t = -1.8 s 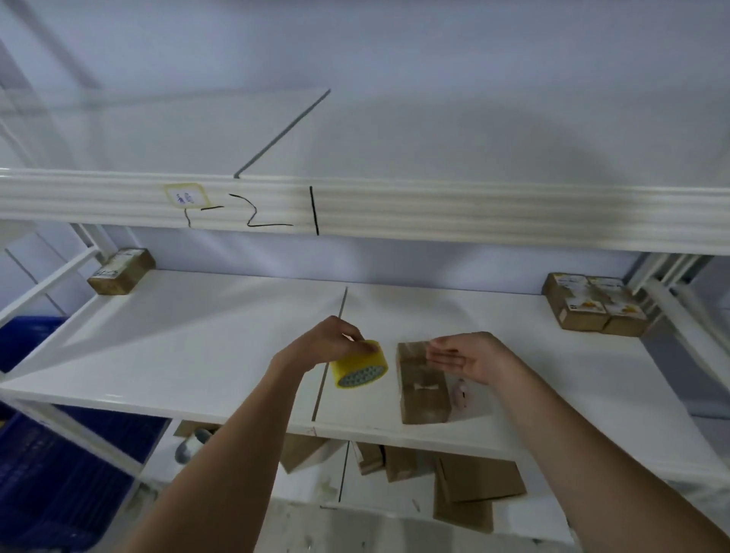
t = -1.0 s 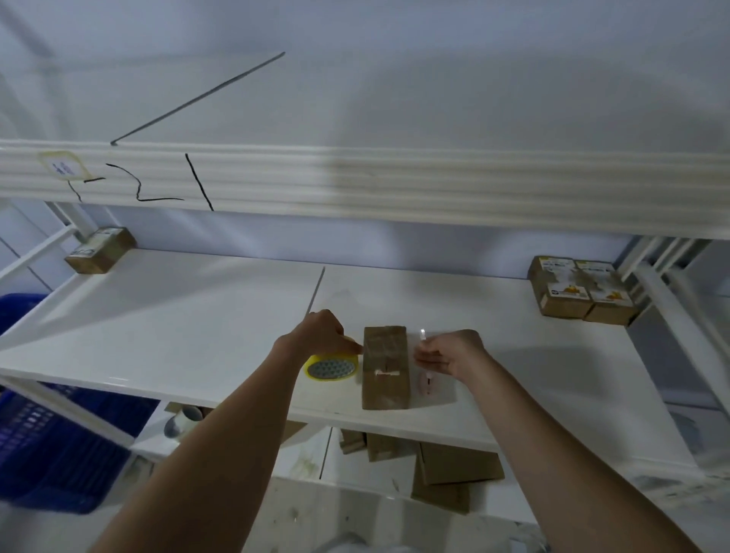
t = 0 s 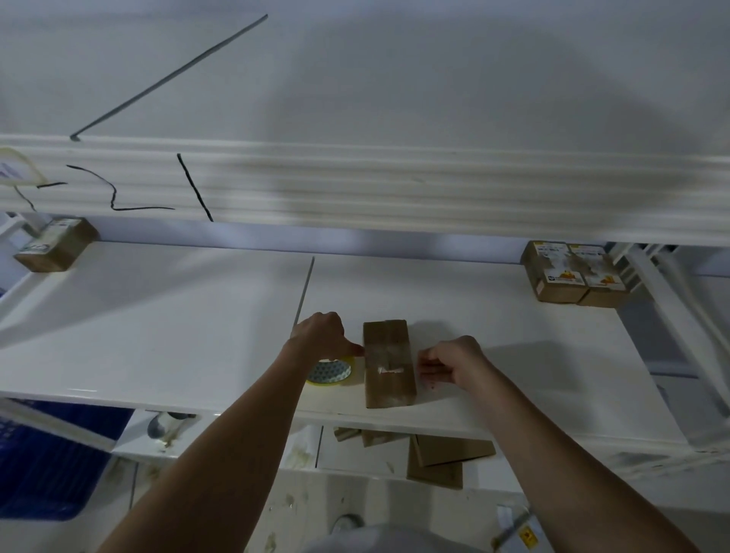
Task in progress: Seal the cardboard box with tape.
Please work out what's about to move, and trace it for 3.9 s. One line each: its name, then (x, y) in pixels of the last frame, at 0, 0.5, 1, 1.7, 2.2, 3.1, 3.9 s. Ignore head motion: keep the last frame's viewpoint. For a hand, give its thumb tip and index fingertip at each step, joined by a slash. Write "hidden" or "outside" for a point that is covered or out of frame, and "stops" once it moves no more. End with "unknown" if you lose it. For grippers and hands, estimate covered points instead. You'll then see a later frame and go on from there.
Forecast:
yellow tape roll: (330, 367) (330, 368) (330, 371) (334, 370) (341, 370) (329, 361) (312, 356)
left hand: (368, 347)/(336, 343) (368, 349)/(336, 338) (367, 351)/(337, 343) (367, 353)/(337, 341) (365, 352)/(338, 342) (345, 349)/(329, 352) (342, 346)/(319, 339)
right hand: (421, 360)/(423, 361) (426, 362)/(424, 365) (413, 367)/(418, 368) (403, 352)/(404, 349) (372, 359)/(386, 363) (356, 348)/(389, 347) (358, 333)/(396, 340)

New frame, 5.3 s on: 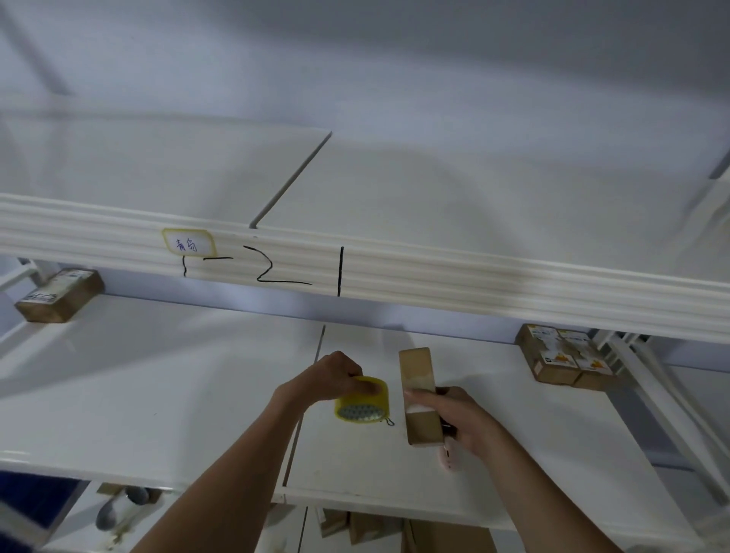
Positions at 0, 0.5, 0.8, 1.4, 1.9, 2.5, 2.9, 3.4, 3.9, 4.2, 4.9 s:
yellow tape roll: (362, 402) (351, 408) (359, 406) (363, 412) (358, 410) (360, 404) (348, 397) (355, 393) (359, 389) (341, 390) (356, 399)
small cardboard box with label: (421, 396) (425, 395) (422, 392) (413, 397) (408, 404) (412, 401) (413, 390) (411, 383) (415, 382) (417, 383) (413, 389)
left hand: (376, 387)/(350, 393) (382, 393)/(349, 397) (392, 390)/(356, 394) (388, 394)/(362, 399) (389, 392)/(365, 393) (379, 381)/(351, 389) (381, 380)/(350, 383) (387, 376)/(355, 385) (373, 369)/(357, 384) (369, 375)/(346, 380) (380, 381)/(357, 391)
right hand: (401, 397)/(408, 401) (408, 397)/(411, 399) (408, 394)/(406, 396) (404, 384)/(403, 392) (399, 399)/(409, 394) (406, 398)/(411, 391) (413, 388)/(414, 386) (416, 378)/(408, 374) (421, 375)/(412, 374) (423, 377)/(416, 373) (422, 374)/(409, 382)

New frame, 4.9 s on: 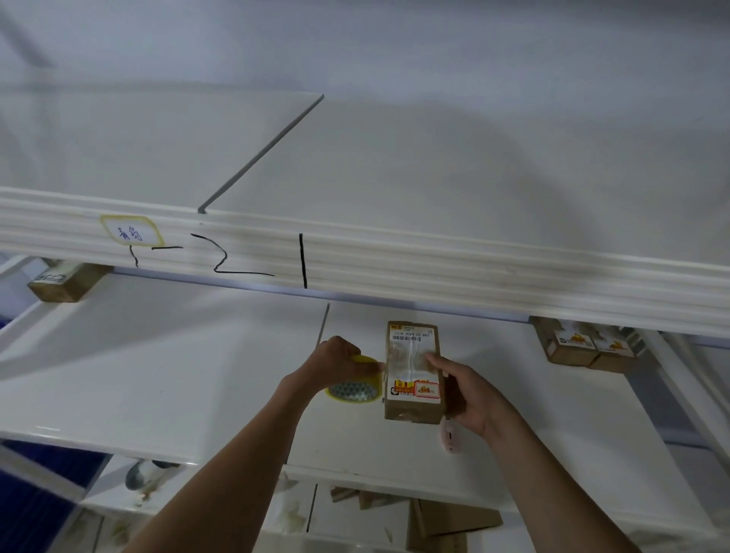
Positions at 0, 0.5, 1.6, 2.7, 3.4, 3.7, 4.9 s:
yellow tape roll: (355, 382) (357, 376) (376, 389) (359, 380) (343, 386) (340, 390) (336, 382)
small cardboard box with label: (414, 372) (404, 378) (437, 387) (406, 374) (395, 387) (391, 389) (388, 377)
left hand: (380, 364)/(356, 373) (381, 361)/(356, 365) (407, 377)/(372, 381) (385, 359)/(352, 368) (363, 369)/(343, 371) (361, 371)/(340, 372) (368, 370)/(348, 374)
right hand: (423, 358)/(410, 365) (391, 357)/(394, 377) (429, 385)/(430, 387) (386, 372)/(394, 371) (373, 384)/(385, 379) (367, 386)/(381, 381) (373, 374)/(387, 368)

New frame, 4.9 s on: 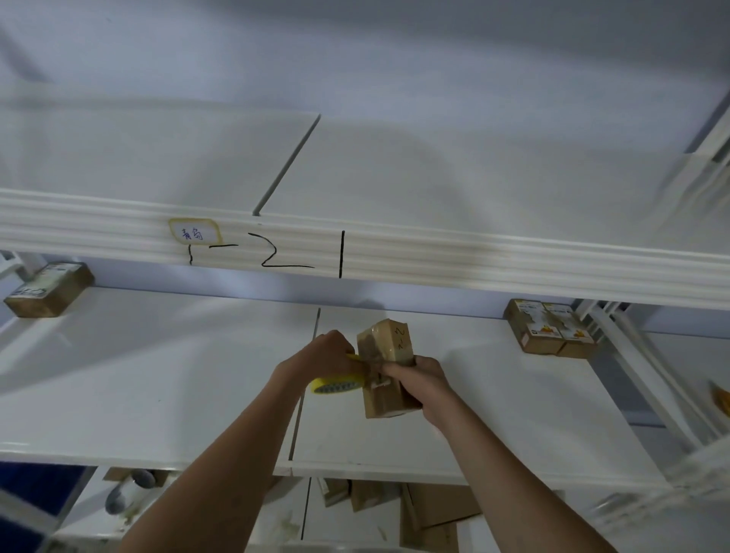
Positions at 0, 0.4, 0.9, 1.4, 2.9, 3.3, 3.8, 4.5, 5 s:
yellow tape roll: (339, 377) (343, 375) (331, 376) (338, 377) (347, 385) (350, 381) (359, 375) (374, 375) (360, 381)
small cardboard box with label: (388, 368) (394, 364) (400, 360) (397, 362) (391, 381) (398, 374) (406, 370) (429, 370) (422, 373)
left hand: (368, 364)/(349, 369) (361, 362)/(334, 366) (365, 362)/(332, 365) (369, 362)/(335, 367) (372, 376)/(356, 369) (377, 366)/(361, 370) (379, 363)/(364, 362) (383, 361)/(371, 368) (388, 362)/(363, 364)
right hand: (375, 366)/(386, 361) (383, 361)/(392, 356) (388, 357)/(396, 353) (396, 358)/(392, 352) (367, 383)/(382, 375) (376, 376)/(393, 371) (385, 371)/(404, 366) (415, 371)/(424, 373) (409, 373)/(414, 371)

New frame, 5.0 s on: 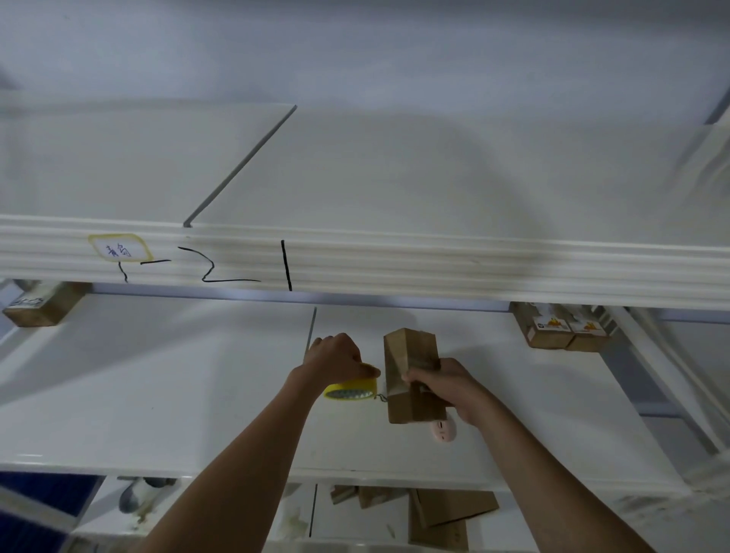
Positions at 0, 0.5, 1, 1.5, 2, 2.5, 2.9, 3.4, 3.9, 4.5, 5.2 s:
yellow tape roll: (351, 385) (363, 376) (364, 391) (354, 394) (357, 393) (354, 393) (365, 395) (331, 390) (336, 386) (339, 382) (345, 387)
left hand: (379, 365)/(356, 367) (385, 358)/(367, 362) (378, 373)/(355, 384) (385, 376)/(351, 381) (381, 371)/(353, 379) (379, 370)/(360, 379) (376, 386)/(359, 389) (365, 372)/(336, 376) (369, 367)/(341, 372) (371, 366)/(342, 371) (362, 371)/(339, 378)
right hand: (398, 377)/(408, 373) (385, 369)/(399, 367) (382, 382)/(397, 375) (392, 382)/(405, 380) (387, 381)/(399, 364) (388, 384)/(397, 373) (403, 391)/(407, 376) (402, 386)/(405, 371) (399, 376)/(399, 361) (385, 373)/(395, 353) (405, 385)/(405, 366)

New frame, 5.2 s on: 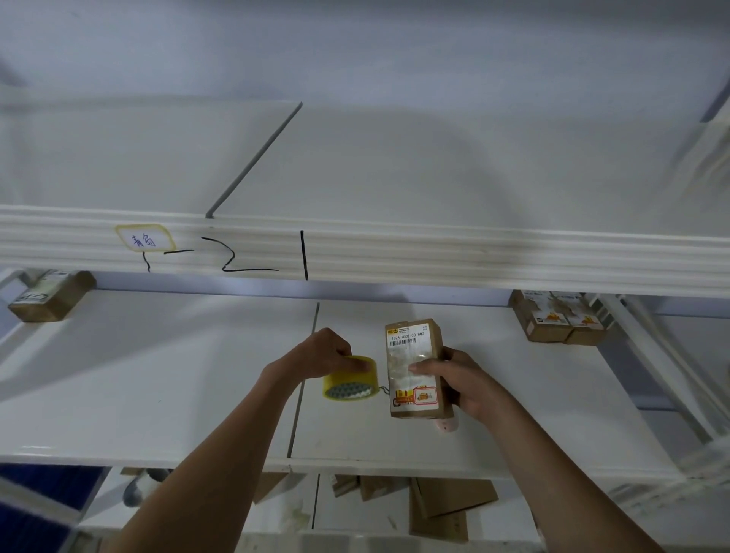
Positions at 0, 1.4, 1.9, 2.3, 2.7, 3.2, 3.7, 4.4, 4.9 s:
yellow tape roll: (350, 379) (353, 373) (349, 380) (342, 378) (355, 378) (356, 382) (366, 392) (338, 392) (340, 387)
small cardboard box with label: (417, 368) (403, 369) (413, 369) (407, 362) (406, 363) (404, 365) (412, 376) (412, 375) (405, 376)
left hand: (367, 363)/(345, 370) (380, 361)/(358, 364) (373, 366)/(354, 366) (377, 359)/(349, 366) (387, 359)/(359, 366) (384, 357)/(362, 367) (377, 376)/(356, 383) (377, 370)/(347, 375) (382, 375)/(351, 374)
right hand: (410, 376)/(409, 358) (383, 365)/(395, 365) (398, 371)/(409, 369) (401, 365)/(403, 357) (403, 357)/(397, 357) (387, 368)/(396, 357) (402, 376)/(407, 367) (409, 378)/(408, 371) (390, 363)/(403, 362)

